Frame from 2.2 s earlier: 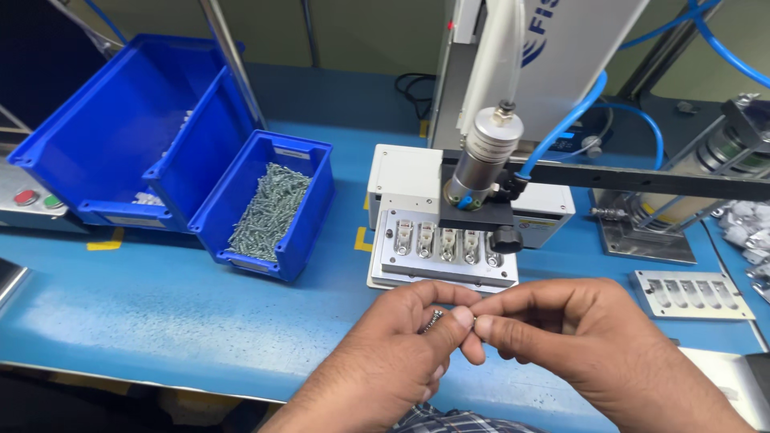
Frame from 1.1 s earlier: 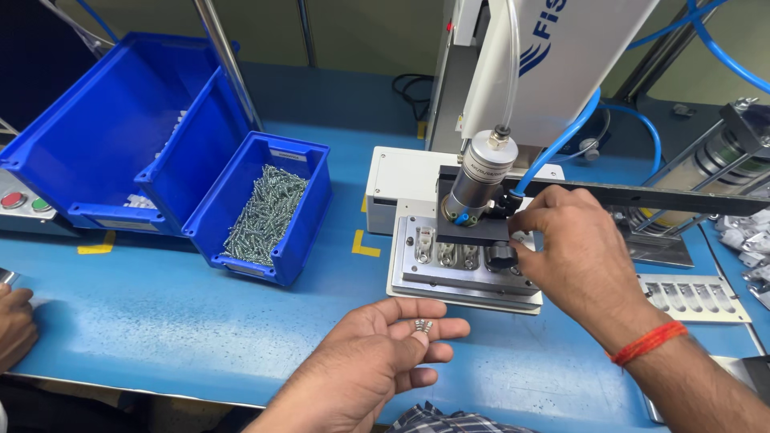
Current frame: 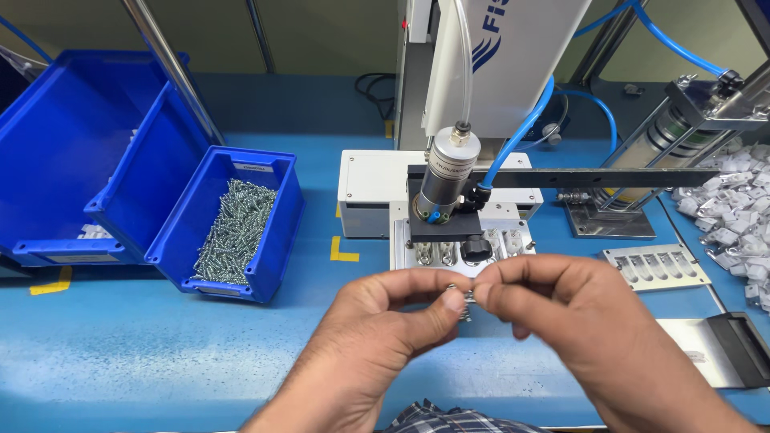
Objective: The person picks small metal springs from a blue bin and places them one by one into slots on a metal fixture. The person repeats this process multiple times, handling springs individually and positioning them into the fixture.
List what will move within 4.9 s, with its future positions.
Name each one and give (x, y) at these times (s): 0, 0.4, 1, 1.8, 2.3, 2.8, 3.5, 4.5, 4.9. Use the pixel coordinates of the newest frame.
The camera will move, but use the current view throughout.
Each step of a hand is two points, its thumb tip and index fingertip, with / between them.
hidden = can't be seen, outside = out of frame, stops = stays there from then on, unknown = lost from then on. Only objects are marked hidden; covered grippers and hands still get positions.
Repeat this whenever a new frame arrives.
bunch of small metal springs: (461, 303) (512, 290) (457, 255) (402, 311) (375, 293) (335, 306) (286, 300) (287, 277) (280, 288)
left hand: (465, 294)/(473, 290) (498, 287)/(522, 285) (438, 259)/(448, 252) (379, 318)/(405, 296) (343, 296)/(365, 299) (323, 302)/(339, 303) (274, 302)/(292, 304) (282, 287)/(295, 275) (274, 301)/(292, 291)
right hand: (492, 291)/(485, 296) (528, 250)/(517, 289) (482, 256)/(465, 288) (426, 312)/(428, 331) (404, 291)/(403, 295) (372, 250)/(377, 237) (336, 264)/(344, 250) (341, 248)/(350, 238) (332, 257)/(341, 244)

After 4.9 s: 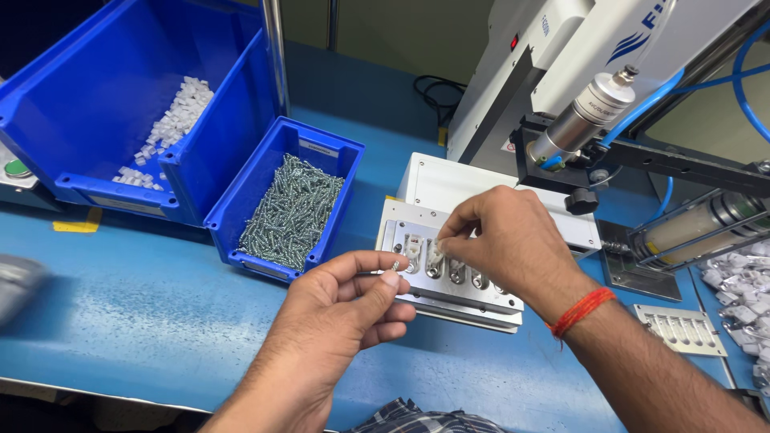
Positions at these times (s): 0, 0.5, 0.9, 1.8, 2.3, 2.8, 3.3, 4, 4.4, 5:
metal fixture plate with white parts: (456, 265) (456, 265) (456, 265) (368, 212) (283, 201) (306, 185) stops
empty five-slot metal plate: hidden (253, 339) (253, 339) (253, 339) (253, 339) (253, 339) (299, 334) (613, 332) (617, 324) (617, 324)
bunch of small metal springs: (396, 267) (429, 253) hidden hidden hidden hidden hidden hidden hidden hidden
left hand: (393, 278)/(403, 273) (424, 256)/(429, 264) (370, 271)/(379, 287) (273, 325)/(284, 330) (202, 362)/(219, 357) (204, 331)/(225, 338) (279, 317)/(289, 319) (387, 302)/(390, 309) (384, 305)/(385, 312) (271, 201)/(280, 202)
right hand: (441, 249)/(449, 239) (447, 259)/(441, 249) (421, 248)/(424, 239) (359, 264)/(367, 190) (268, 239)/(287, 200) (232, 282)/(233, 233) (329, 381)/(310, 345) (641, 356)/(621, 326) (527, 395)/(543, 359) (530, 393)/(545, 360)

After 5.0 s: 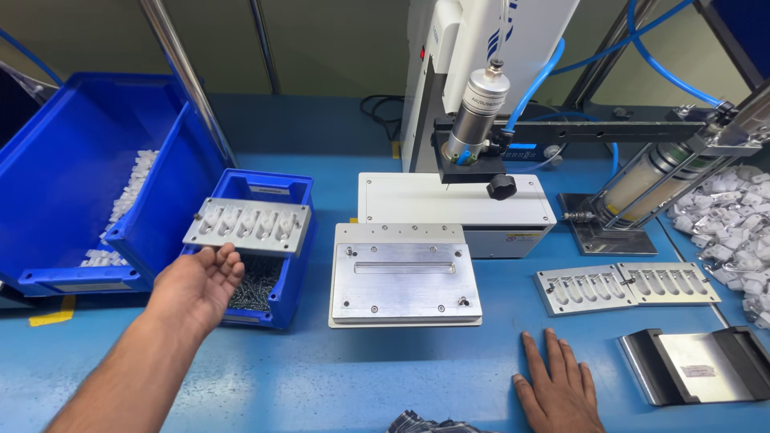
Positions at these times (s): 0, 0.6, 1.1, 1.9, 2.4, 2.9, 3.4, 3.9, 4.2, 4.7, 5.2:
bunch of small metal springs: hidden hidden hidden (249, 275) (249, 280) (249, 283) (243, 288) (245, 282) (245, 290) (242, 296) (260, 346)
left hand: (213, 255)/(224, 252) (259, 293)/(264, 276) (263, 284)/(256, 279) (245, 255)/(258, 260) (256, 251)/(260, 259) (262, 253)/(260, 257) (255, 254)/(252, 258) (262, 260)/(260, 260) (264, 262)/(261, 265) (247, 266)/(249, 268) (237, 328)/(275, 307)

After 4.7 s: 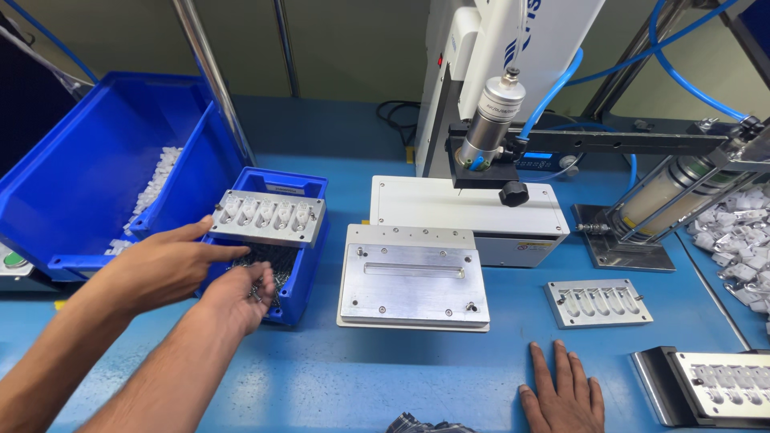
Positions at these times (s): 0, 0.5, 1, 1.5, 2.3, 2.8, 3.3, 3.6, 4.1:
metal fixture plate with white parts: (733, 385) (733, 385) (733, 385) (706, 340) (409, 274) (422, 271) stops
bunch of small metal springs: (256, 292) (272, 341) (297, 341) (281, 371) (269, 381) (273, 388) (297, 422) (323, 401) (354, 366)
left hand: (262, 263)/(264, 266) (250, 322)/(287, 304) (279, 313)/(310, 302) (274, 333)/(300, 329) (259, 343)/(286, 342) (265, 345)/(291, 342) (283, 381)/(307, 373) (309, 362)/(334, 357) (343, 327)/(365, 325)
right hand: (524, 388)/(536, 350) (524, 388)/(537, 348) (621, 383)/(641, 326) (618, 345)/(625, 261) (422, 321)/(409, 241) (567, 250)/(567, 232) (525, 152)/(521, 137) (543, 183)/(544, 167) (558, 314)/(564, 279)

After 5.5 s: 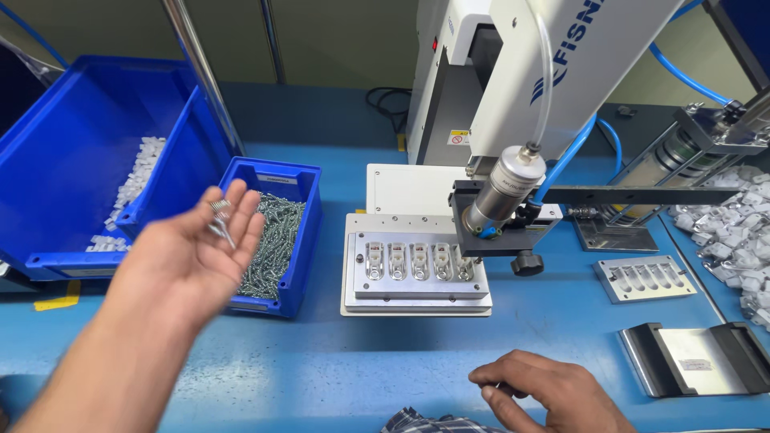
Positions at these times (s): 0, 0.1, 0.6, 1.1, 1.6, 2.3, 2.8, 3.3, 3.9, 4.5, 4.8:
bunch of small metal springs: (220, 220) (217, 208) (234, 210) (233, 224) (229, 242) (259, 256) (260, 259) (311, 279) (420, 324) (402, 301) (395, 279)
left hand: (210, 208)/(226, 195) (205, 193)/(217, 181) (220, 195)/(237, 183) (223, 199)/(243, 196) (232, 221)/(236, 221) (275, 231)/(275, 237) (265, 240)/(269, 240) (330, 283)/(344, 265) (448, 293)/(466, 298) (403, 284)/(419, 281) (407, 280)/(415, 272)
right hand: (487, 393)/(478, 382) (486, 398)/(478, 386) (488, 396)/(480, 385) (483, 396)/(475, 386) (486, 406)/(478, 392) (504, 421)/(497, 402) (503, 418)/(495, 402) (504, 339)/(491, 318) (537, 298)/(530, 283) (552, 241)/(558, 235) (531, 250)/(537, 241)

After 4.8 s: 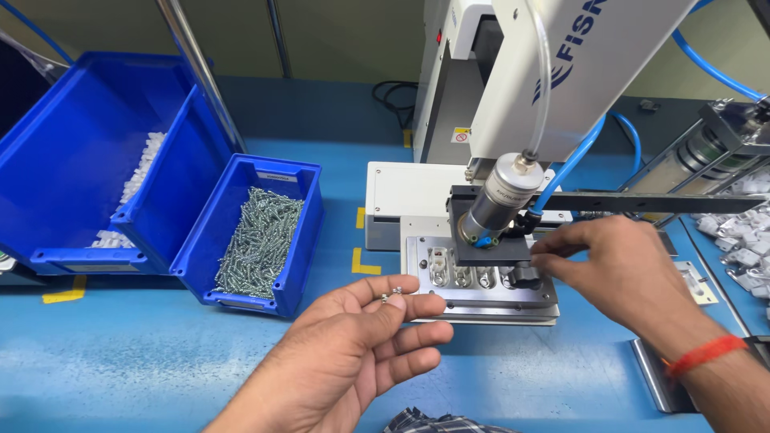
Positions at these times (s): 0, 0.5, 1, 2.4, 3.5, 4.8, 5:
bunch of small metal springs: (391, 296) (460, 291) (453, 272) (492, 276) (414, 306) hidden hidden
left hand: (403, 299)/(413, 287) (467, 294)/(478, 300) (475, 271)/(496, 283) (523, 279)/(531, 300) (399, 296)/(422, 291) (333, 287)/(356, 286) (347, 287)/(370, 296)
right hand: (540, 264)/(546, 254) (520, 306)/(501, 272) (551, 292)/(548, 276) (588, 257)/(584, 242) (435, 333)/(434, 298) (394, 275)/(395, 261) (384, 275)/(387, 254)

